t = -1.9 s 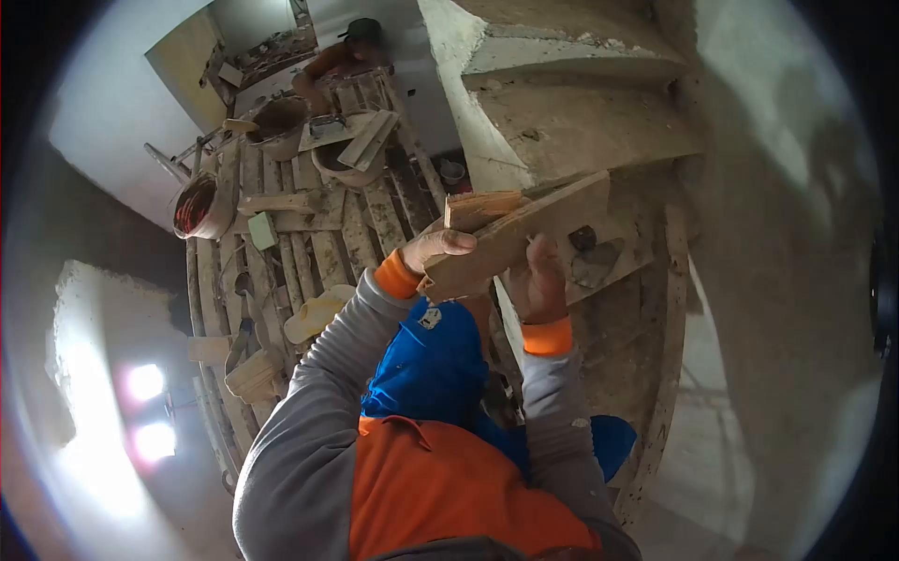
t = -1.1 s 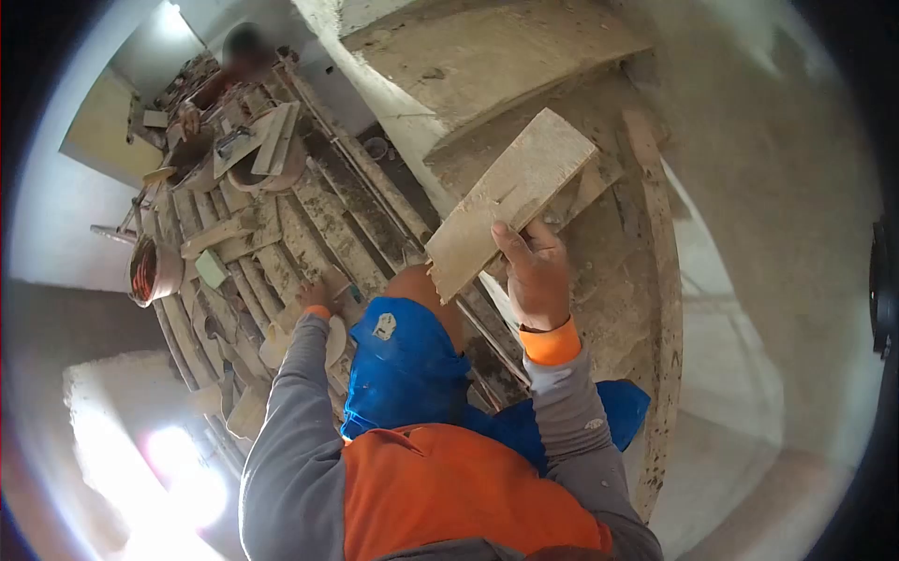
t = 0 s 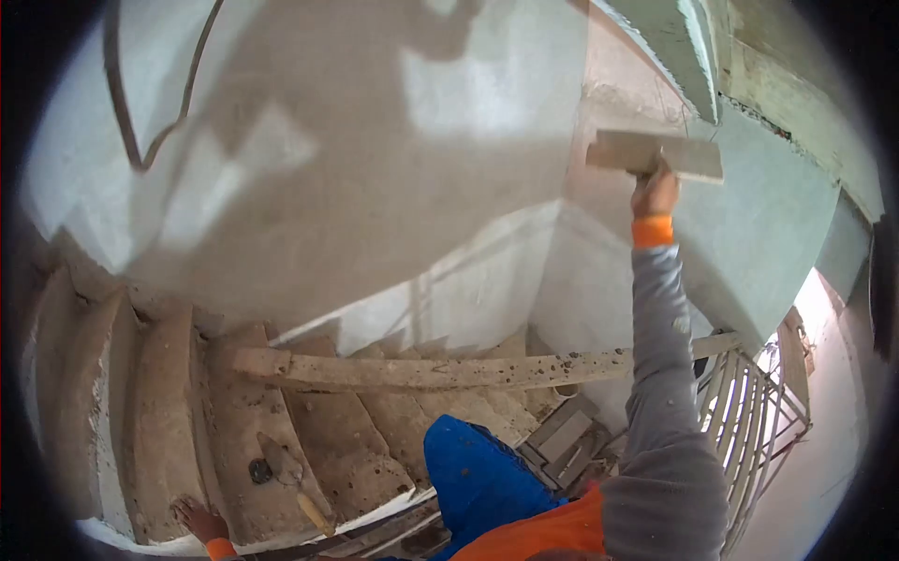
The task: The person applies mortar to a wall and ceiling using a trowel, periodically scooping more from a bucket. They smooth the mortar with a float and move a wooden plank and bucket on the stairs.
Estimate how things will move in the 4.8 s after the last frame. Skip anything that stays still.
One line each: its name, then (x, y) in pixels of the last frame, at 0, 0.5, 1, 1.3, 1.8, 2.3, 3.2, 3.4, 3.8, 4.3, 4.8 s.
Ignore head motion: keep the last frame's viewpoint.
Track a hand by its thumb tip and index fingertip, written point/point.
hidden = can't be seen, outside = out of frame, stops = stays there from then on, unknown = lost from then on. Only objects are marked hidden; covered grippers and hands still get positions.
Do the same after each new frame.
wide wooden board with a broken end: (655, 154) (678, 67) (668, 58) (662, 47) (653, 31) (642, 18) outside outside outside (591, 17) outside
right hand: (659, 151)/(658, 148) (675, 61)/(683, 65) (655, 45)/(661, 54) (632, 59)/(649, 46) (620, 42)/(637, 33) (602, 33)/(626, 16) outside outside outside (601, 4)/(582, 5) outside

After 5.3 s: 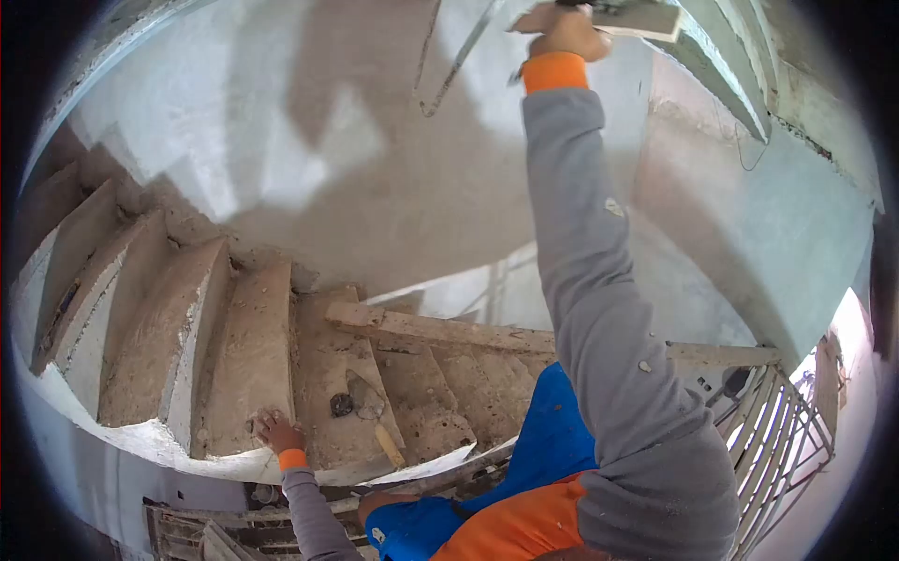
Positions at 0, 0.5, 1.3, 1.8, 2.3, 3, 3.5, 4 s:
wide wooden board with a broken end: (597, 18) (492, 89) (426, 332) (426, 378) (535, 203) (654, 22) (453, 39) (646, 7)
right hand: outside (462, 102)/(479, 85) (416, 345)/(428, 344) (419, 381)/(427, 379) (524, 218)/(529, 208) (623, 20)/(638, 20) (458, 54)/(468, 49) (608, 8)/(617, 8)

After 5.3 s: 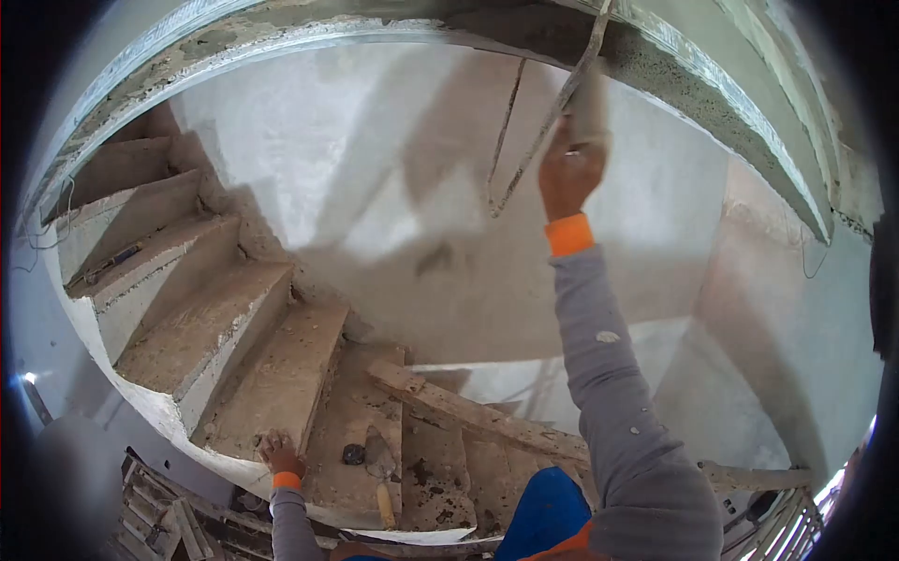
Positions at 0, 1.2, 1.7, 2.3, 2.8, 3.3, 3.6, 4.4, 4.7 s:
wide wooden board with a broken end: (590, 105) (652, 221) (733, 155) (755, 191) (670, 113) (467, 352) (461, 479) (413, 498) (413, 498)
left hand: (304, 458)/(283, 432) (302, 459)/(280, 432) (304, 458)/(282, 432) (304, 460)/(282, 432) (303, 460)/(281, 432) (303, 456)/(285, 433) (307, 442)/(279, 420) (312, 436)/(305, 410) (312, 436)/(303, 410)
right hand: (565, 127)/(577, 117) (636, 229)/(634, 229) (714, 142)/(718, 144) (740, 182)/(743, 180) (629, 111)/(639, 108) (468, 363)/(475, 360) (457, 486)/(463, 483) (445, 425)/(451, 422) (443, 420)/(449, 419)

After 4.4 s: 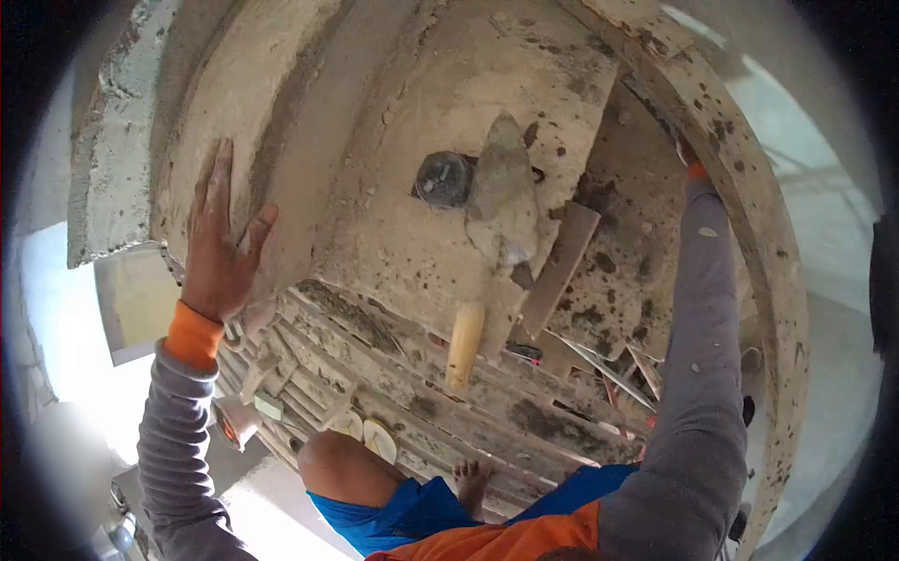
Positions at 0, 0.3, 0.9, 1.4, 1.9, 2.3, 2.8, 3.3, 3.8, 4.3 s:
wide metal scraper with a wooden grip: (655, 112) (662, 122) (643, 204) (765, 512) hidden hidden hidden hidden hidden hidden
left hand: (268, 208)/(230, 140) (269, 206)/(232, 138) (260, 208)/(217, 147) (252, 230)/(205, 164) (281, 256)/(229, 183) (288, 227)/(247, 168) (275, 264)/(219, 200) (273, 261)/(220, 199) (278, 247)/(231, 190) (272, 259)/(219, 200)
right hand: (677, 135)/(688, 134) (679, 126)/(688, 128) (637, 218)/(641, 209) (726, 550)/(750, 527) unknown

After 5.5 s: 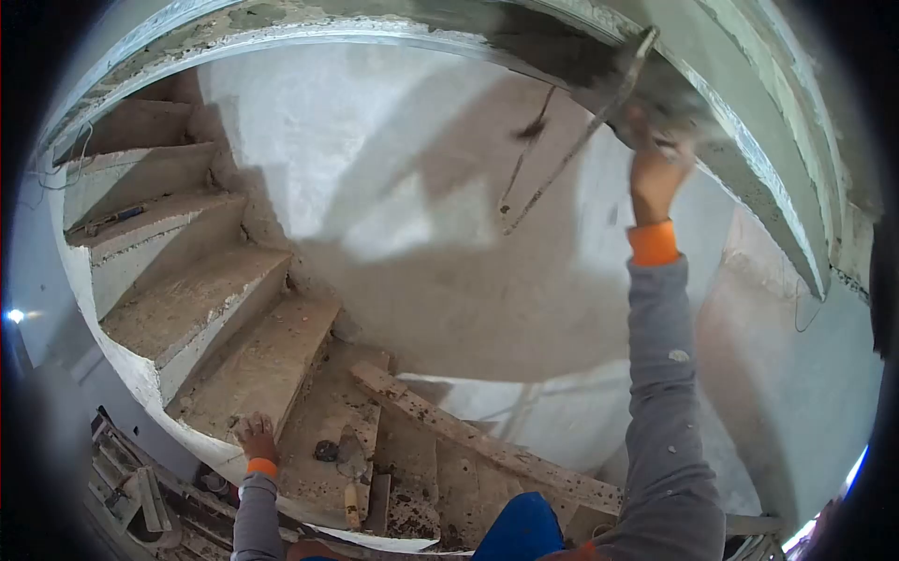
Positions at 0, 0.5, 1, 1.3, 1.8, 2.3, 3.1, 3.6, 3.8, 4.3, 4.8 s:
wide metal scraper with a wooden grip: (666, 107) (611, 86) (742, 200) (749, 261) (775, 252) (753, 232) (441, 416) (469, 462) (544, 447) (590, 487) (554, 464)
right hand: (631, 109)/(645, 107) (595, 94)/(608, 88) (736, 203)/(737, 203) (743, 260)/(753, 259) (766, 250)/(771, 249) (735, 233)/(740, 224) (451, 426)/(453, 415) (470, 468)/(468, 467) (546, 448)/(547, 445) (595, 484)/(601, 485) (555, 463)/(562, 468)

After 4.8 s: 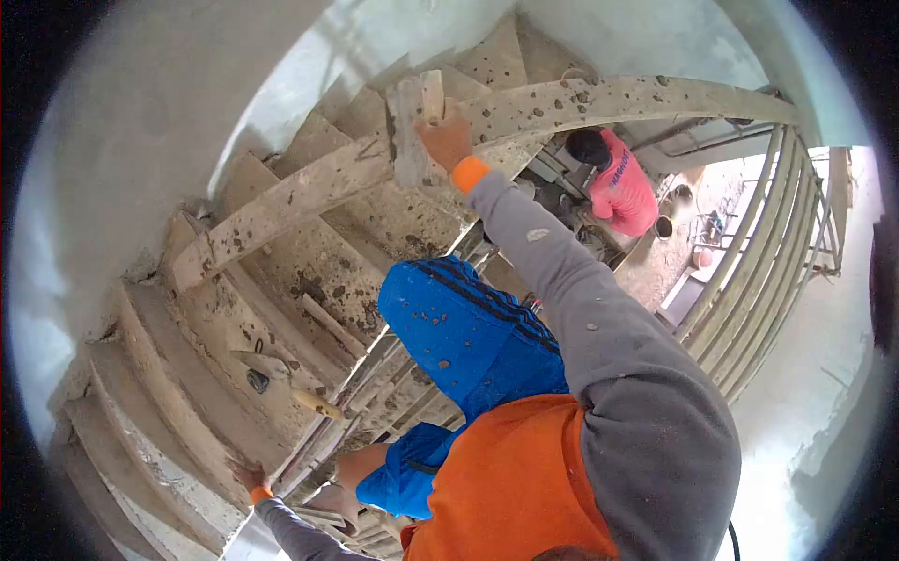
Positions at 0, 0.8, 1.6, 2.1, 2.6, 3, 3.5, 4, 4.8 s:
wide metal scraper with a wooden grip: (417, 126) (395, 131) (277, 345) (282, 344) (273, 363) (272, 359) (276, 372) (284, 338) (282, 185)
left hand: (257, 463)/(225, 456) (255, 461)/(225, 454) (257, 458)/(228, 456) (255, 454)/(226, 454) (270, 438)/(244, 430) (286, 404)/(250, 379) (253, 362)/(231, 352) (220, 429)/(203, 433) (241, 467)/(237, 468)
right hand: (416, 127)/(438, 117) (394, 142)/(401, 127) (277, 345)/(281, 308) (283, 347)/(281, 311) (274, 367)/(274, 338) (270, 359)/(268, 335) (264, 360)/(262, 350) (298, 338)/(283, 329) (272, 207)/(267, 188)

